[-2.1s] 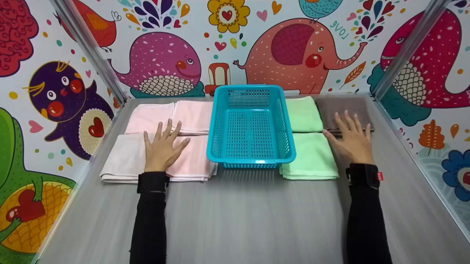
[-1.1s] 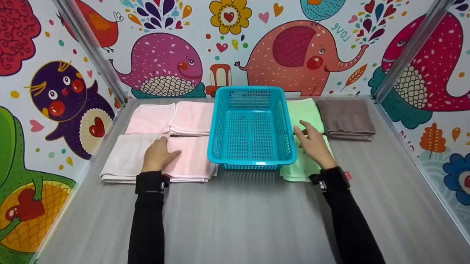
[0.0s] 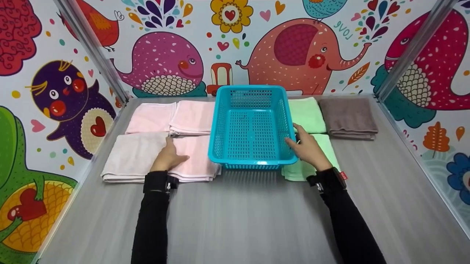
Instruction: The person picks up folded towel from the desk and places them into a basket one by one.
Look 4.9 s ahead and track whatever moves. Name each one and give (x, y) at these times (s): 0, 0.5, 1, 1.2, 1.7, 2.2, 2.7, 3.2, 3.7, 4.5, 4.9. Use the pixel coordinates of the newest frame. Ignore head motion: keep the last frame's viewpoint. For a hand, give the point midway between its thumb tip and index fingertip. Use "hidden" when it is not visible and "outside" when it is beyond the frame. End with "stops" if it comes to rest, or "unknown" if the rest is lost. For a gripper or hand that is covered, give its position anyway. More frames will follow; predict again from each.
folded pink towel: (193, 158) (194, 156) (189, 141) (192, 129) (246, 122) (257, 127) (257, 99) (252, 96) (250, 114) (250, 121) (252, 122)
left hand: (177, 149) (179, 144) (182, 127) (188, 118) (231, 115) (238, 117) (239, 102) (236, 97) (237, 113) (235, 130) (245, 114)
right hand: (289, 134) (289, 134) (288, 134) (292, 127) (274, 120) (277, 119) (273, 97) (265, 100) (263, 118) (266, 131) (264, 117)

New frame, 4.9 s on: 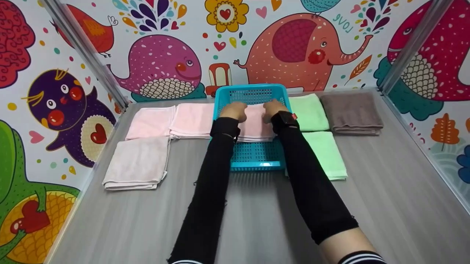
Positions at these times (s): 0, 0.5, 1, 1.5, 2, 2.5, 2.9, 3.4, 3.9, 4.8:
folded off-white towel: (138, 163) (138, 163) (138, 163) (142, 163) (160, 166) (190, 165) (191, 162) (187, 143) (214, 129) (255, 121)
left hand: (245, 115) (231, 108) (130, 139) (119, 164) (143, 166) (176, 163) (182, 153) (179, 130) (202, 116) (233, 111)
right hand: (265, 116) (263, 94) (298, 118) (291, 126) (291, 126) (291, 126) (291, 126) (291, 126) (291, 124) (283, 109)

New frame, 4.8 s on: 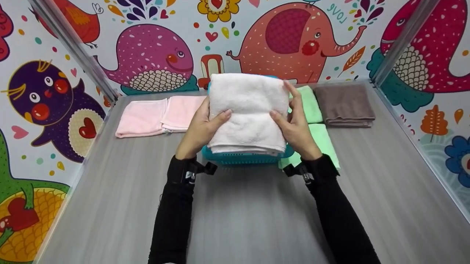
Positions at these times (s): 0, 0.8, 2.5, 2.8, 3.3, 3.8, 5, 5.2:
folded off-white towel: (248, 114) (247, 81) (244, 109) (244, 110) (256, 115) stops
folded pink towel: (184, 112) (184, 112) (184, 112) (184, 112) (184, 112) (184, 112) (188, 114) (189, 123)
left hand: (226, 104) (222, 80) unknown
right hand: (276, 101) (270, 74) (260, 113) (258, 106) (265, 85) (283, 110) stops

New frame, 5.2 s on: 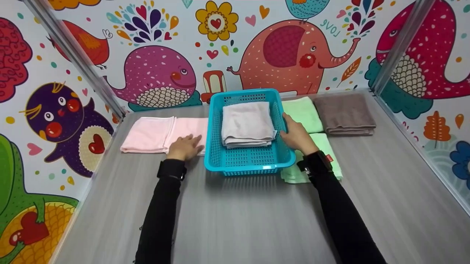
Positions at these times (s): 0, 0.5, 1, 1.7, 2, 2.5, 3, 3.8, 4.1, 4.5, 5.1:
folded pink towel: (187, 134) (188, 161) (190, 166) (194, 165) (185, 159) (194, 133) (234, 121) (246, 119) (246, 109) (242, 93) (245, 116)
left hand: (201, 143) (200, 169) (177, 162) (186, 166) (181, 152) (190, 127) (228, 117) (233, 112) (238, 112) (235, 99) (238, 120)
right hand: (283, 124) (283, 124) (282, 124) (282, 124) (282, 124) (281, 124) (272, 114) (260, 118) (261, 108) (259, 92) (259, 115)

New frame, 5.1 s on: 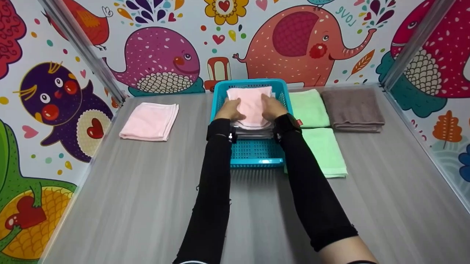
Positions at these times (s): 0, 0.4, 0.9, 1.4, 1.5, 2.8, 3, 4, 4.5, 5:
folded pink towel: (150, 121) (150, 121) (150, 121) (150, 121) (150, 121) (150, 121) (150, 121) (150, 120) (177, 123) (190, 125)
right hand: (265, 107) (262, 118) (262, 119) (261, 120) (262, 120) (285, 105) (287, 112) stops

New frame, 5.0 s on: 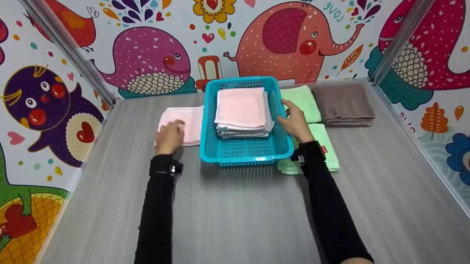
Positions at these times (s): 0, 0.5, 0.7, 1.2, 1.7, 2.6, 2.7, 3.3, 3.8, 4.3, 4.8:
folded pink towel: (182, 125) (182, 137) (182, 151) (181, 154) (179, 152) (226, 120) (233, 119) (235, 120) (239, 108) stops
left hand: (184, 131) (177, 148) (177, 161) (167, 158) (171, 141) (221, 109) (229, 110) (227, 114) (217, 100) (225, 101) (224, 104)
right hand: (280, 111) (280, 110) (280, 111) (280, 111) (280, 110) (275, 102) (263, 102) (246, 113) (262, 95) (258, 105) (253, 109)

